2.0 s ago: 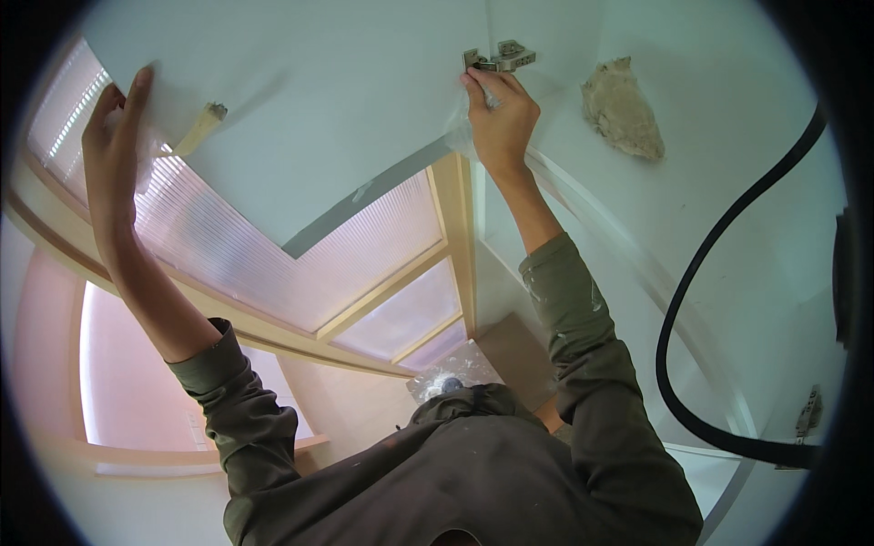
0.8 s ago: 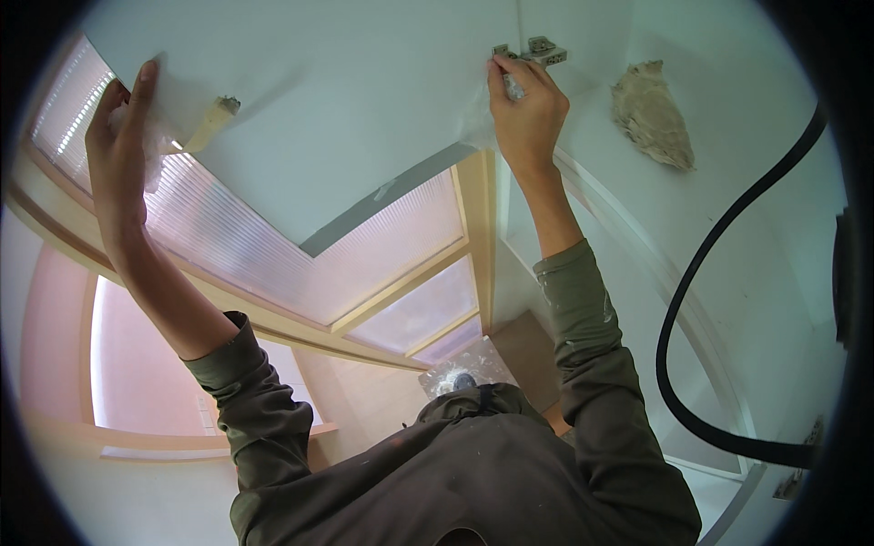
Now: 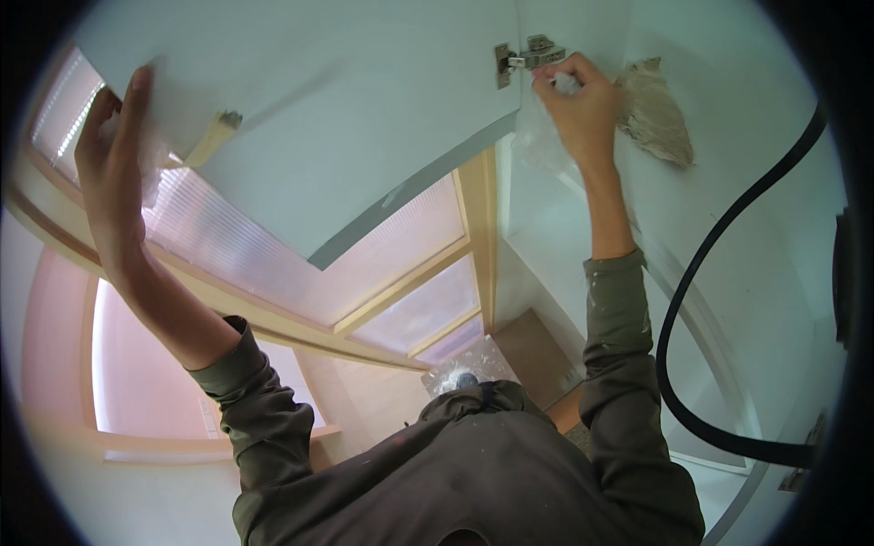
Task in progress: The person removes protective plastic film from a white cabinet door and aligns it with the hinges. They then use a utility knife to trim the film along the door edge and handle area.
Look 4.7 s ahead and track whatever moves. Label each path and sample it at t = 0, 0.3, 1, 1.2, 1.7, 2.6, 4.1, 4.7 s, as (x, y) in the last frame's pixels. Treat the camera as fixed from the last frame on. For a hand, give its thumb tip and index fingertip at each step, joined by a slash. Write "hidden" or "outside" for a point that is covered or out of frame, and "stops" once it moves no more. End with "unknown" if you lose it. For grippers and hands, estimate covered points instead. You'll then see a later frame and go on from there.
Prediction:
white cabinet door: (321, 106) (311, 96) (309, 99) (305, 110) (307, 90) (307, 90) (368, 126) (369, 100)
crumpled plastic film with masking tape: (157, 168) (156, 167) (150, 169) (152, 169) (148, 307) (478, 316) (353, 300) (350, 296)
clear plastic film piece: (544, 130) (503, 142) (493, 140) (507, 127) (530, 221) hidden hidden hidden
left hand: (149, 73)/(141, 81) (143, 81)/(135, 83) (139, 80)/(131, 83) (142, 83)/(128, 83) (100, 271)/(120, 245) (497, 326)/(483, 287) (370, 317)/(308, 256) (366, 314)/(310, 248)
right hand: (538, 73)/(543, 67) (505, 92)/(506, 77) (490, 86)/(503, 82) (514, 79)/(527, 76) (546, 169)/(542, 170) (482, 285)/(478, 288) (340, 239)/(326, 234) (363, 220)/(360, 213)

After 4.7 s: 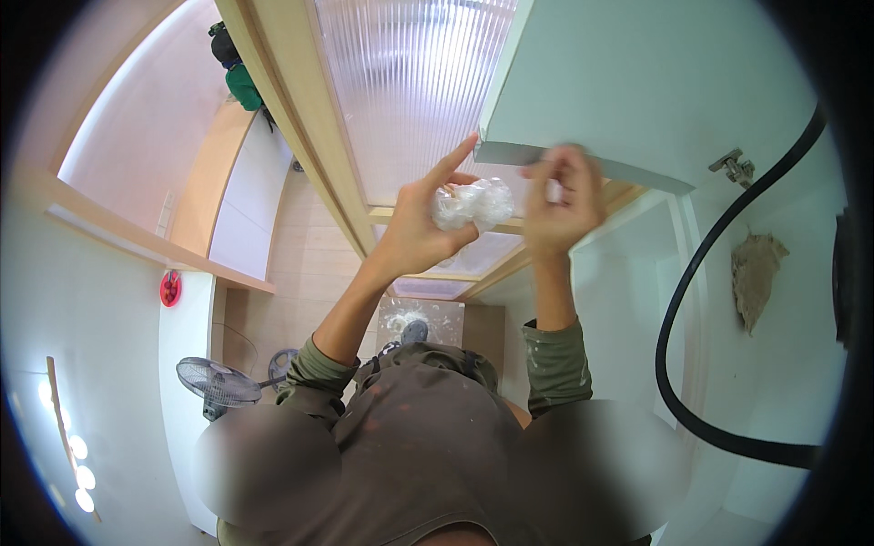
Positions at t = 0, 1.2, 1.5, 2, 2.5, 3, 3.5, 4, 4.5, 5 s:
white cabinet door: (621, 82) (577, 116) stops
crumpled plastic film with masking tape: (474, 203) (496, 293) (501, 297) (512, 294) (512, 297) (420, 273) (442, 281) (443, 279) (485, 261) (417, 250)
left hand: (471, 229)/(472, 133) (473, 249)/(511, 266) (485, 253)/(518, 271) (505, 258)/(525, 287) (506, 241)/(518, 282) (425, 221)/(428, 252) (452, 231)/(449, 262) (457, 228)/(460, 250) (462, 221)/(495, 222) (427, 204)/(433, 190)
right hand: (544, 156)/(551, 149) (513, 293)/(518, 290) (513, 294)/(525, 294) (499, 319)/(514, 304) (500, 315)/(516, 302) (682, 198)/(694, 197) (712, 147)/(718, 150) (704, 175)/(705, 177) (500, 265)/(507, 259) (464, 269)/(459, 246)

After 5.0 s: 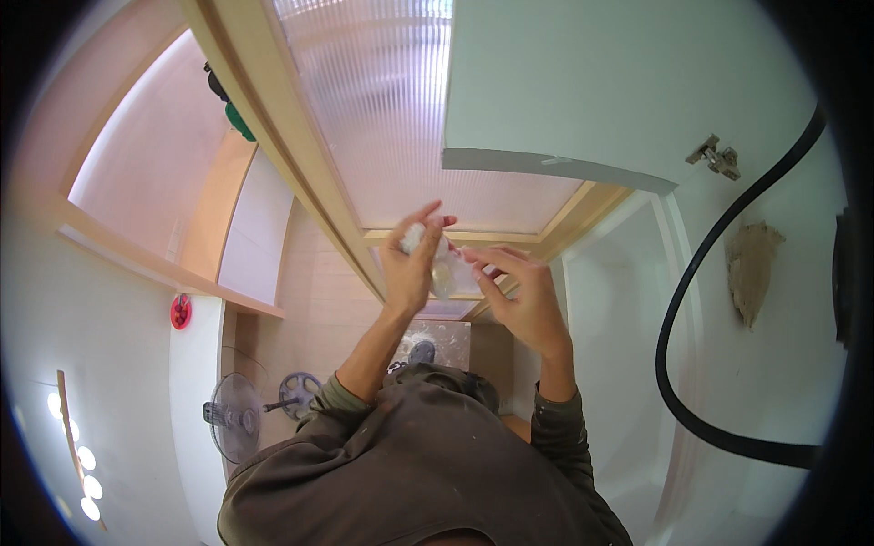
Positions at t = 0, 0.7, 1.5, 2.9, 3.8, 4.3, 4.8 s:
white cabinet door: (580, 82) (583, 74) (583, 88) (596, 73) (634, 1) stops
crumpled plastic film with masking tape: (434, 259) (436, 167) (435, 174) (423, 168) (473, 260) (498, 285) (474, 286)
left hand: (442, 218)/(446, 207) (452, 152)/(444, 139) (452, 156)/(439, 152) (454, 153)/(464, 154) (481, 231)/(487, 238) (519, 264)/(522, 270) (492, 269)/(490, 277)
right hand: (477, 273)/(472, 254) (493, 274)/(490, 258) (500, 275)/(501, 257) (458, 151)/(467, 147) (489, 259)/(495, 258) (608, 250)/(614, 243) (707, 237)/(719, 230)

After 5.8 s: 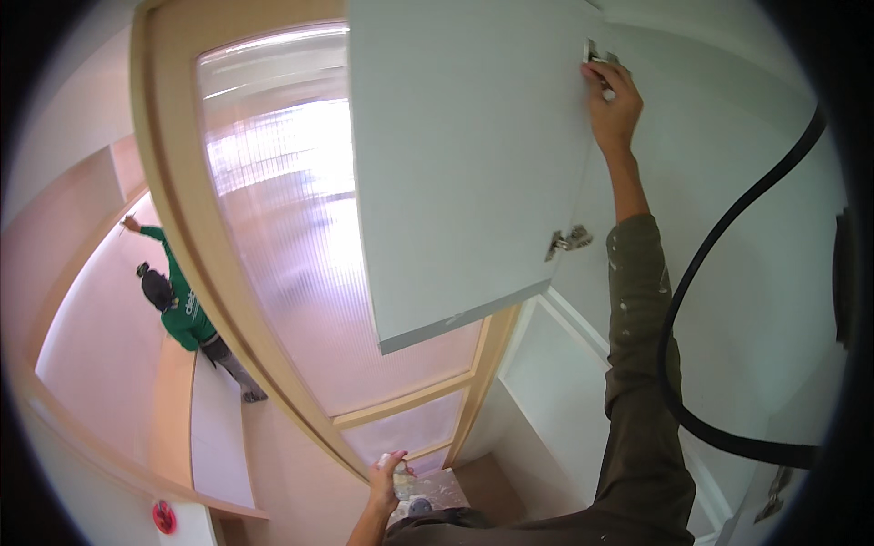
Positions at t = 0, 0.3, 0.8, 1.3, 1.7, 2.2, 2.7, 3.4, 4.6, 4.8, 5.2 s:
crumpled plastic film with masking tape: (403, 480) (395, 478) (409, 472) (399, 459) (414, 484) (430, 483) (425, 491) (371, 526) (343, 487) (342, 485) outside
left hand: (402, 453)/(403, 453) (393, 451)/(394, 451) (408, 444)/(410, 445) (376, 432)/(397, 436) (383, 454)/(398, 449) (412, 463)/(421, 462) (419, 476)/(417, 463) (355, 505)/(367, 509) (350, 496)/(348, 483) (347, 496)/(347, 485) outside/(344, 545)
right hand: (585, 72)/(587, 61) (590, 71)/(590, 66) (610, 123)/(608, 120) (401, 452)/(398, 446) (408, 483)/(401, 471) (423, 501)/(418, 483) (442, 495)/(440, 488) (466, 493)/(461, 493) (501, 480)/(503, 479) (489, 474)/(491, 473) (399, 490)/(403, 490)

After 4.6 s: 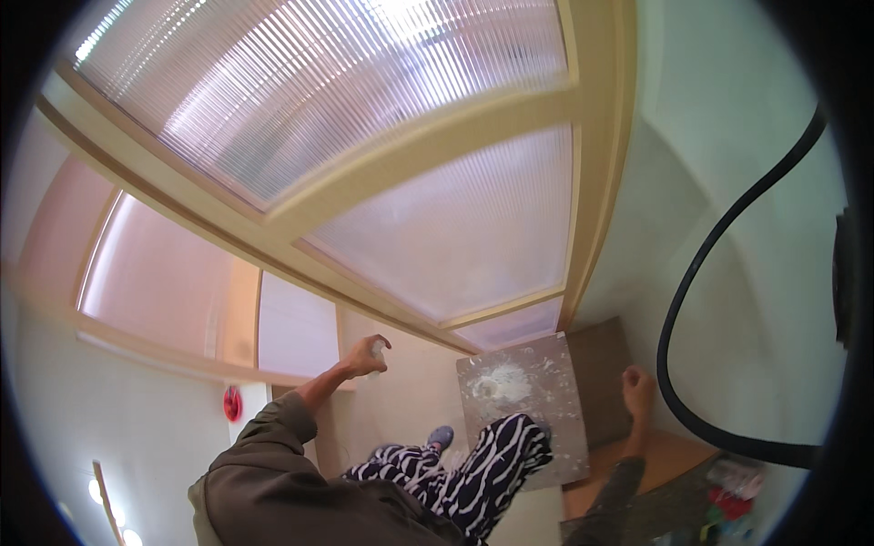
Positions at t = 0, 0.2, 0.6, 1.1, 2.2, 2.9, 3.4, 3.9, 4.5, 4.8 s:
crumpled plastic film with masking tape: (377, 355) (402, 351) (402, 440) (386, 413) hidden hidden hidden hidden (410, 29) (414, 22)
left hand: (384, 369)/(388, 349) (405, 368)/(410, 352) (409, 440)/(410, 433) (393, 410)/(393, 411) (367, 283)/(365, 287) (411, 137)/(414, 139) (395, 126)/(394, 130) (424, 66)/(425, 66) (403, 30)/(411, 31) (406, 21)/(413, 25)
right hand: (623, 373)/(626, 370) (607, 357)/(611, 355) (465, 366)/(473, 366) (441, 348)/(447, 347) (422, 179)/(424, 180) (474, 159)/(477, 163) (454, 85)/(457, 87) (477, 85)/(479, 87) (408, 29)/(407, 27) (412, 22)/(413, 22)

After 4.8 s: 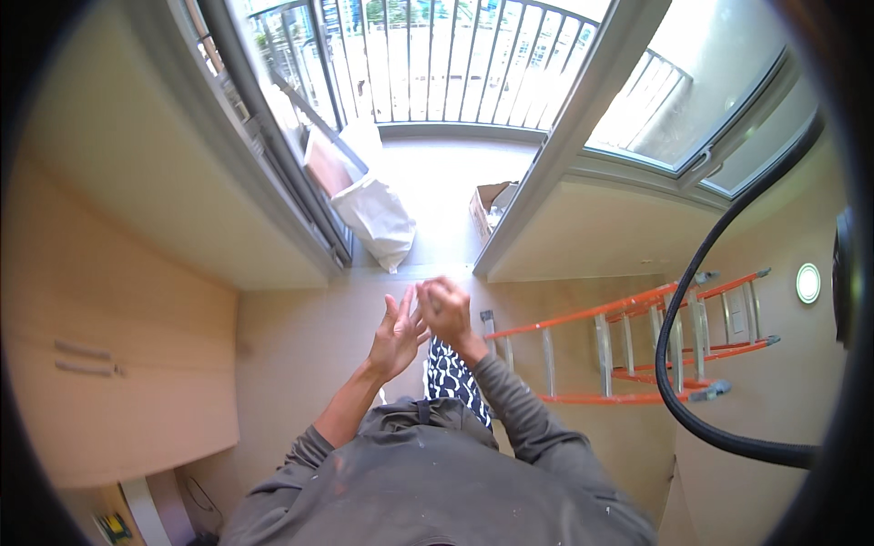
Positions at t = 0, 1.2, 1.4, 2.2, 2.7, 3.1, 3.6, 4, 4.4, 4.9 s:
left hand: (386, 299)/(414, 289) (343, 253)/(341, 251) (343, 262)/(342, 258) (420, 381)/(412, 381) (528, 461)/(523, 452) outside outside outside outside outside
right hand: (418, 290)/(424, 286) (468, 230)/(471, 228) (453, 343)/(458, 343) (370, 536)/(365, 535) outside (385, 537)/(381, 535) outside outside outside outside

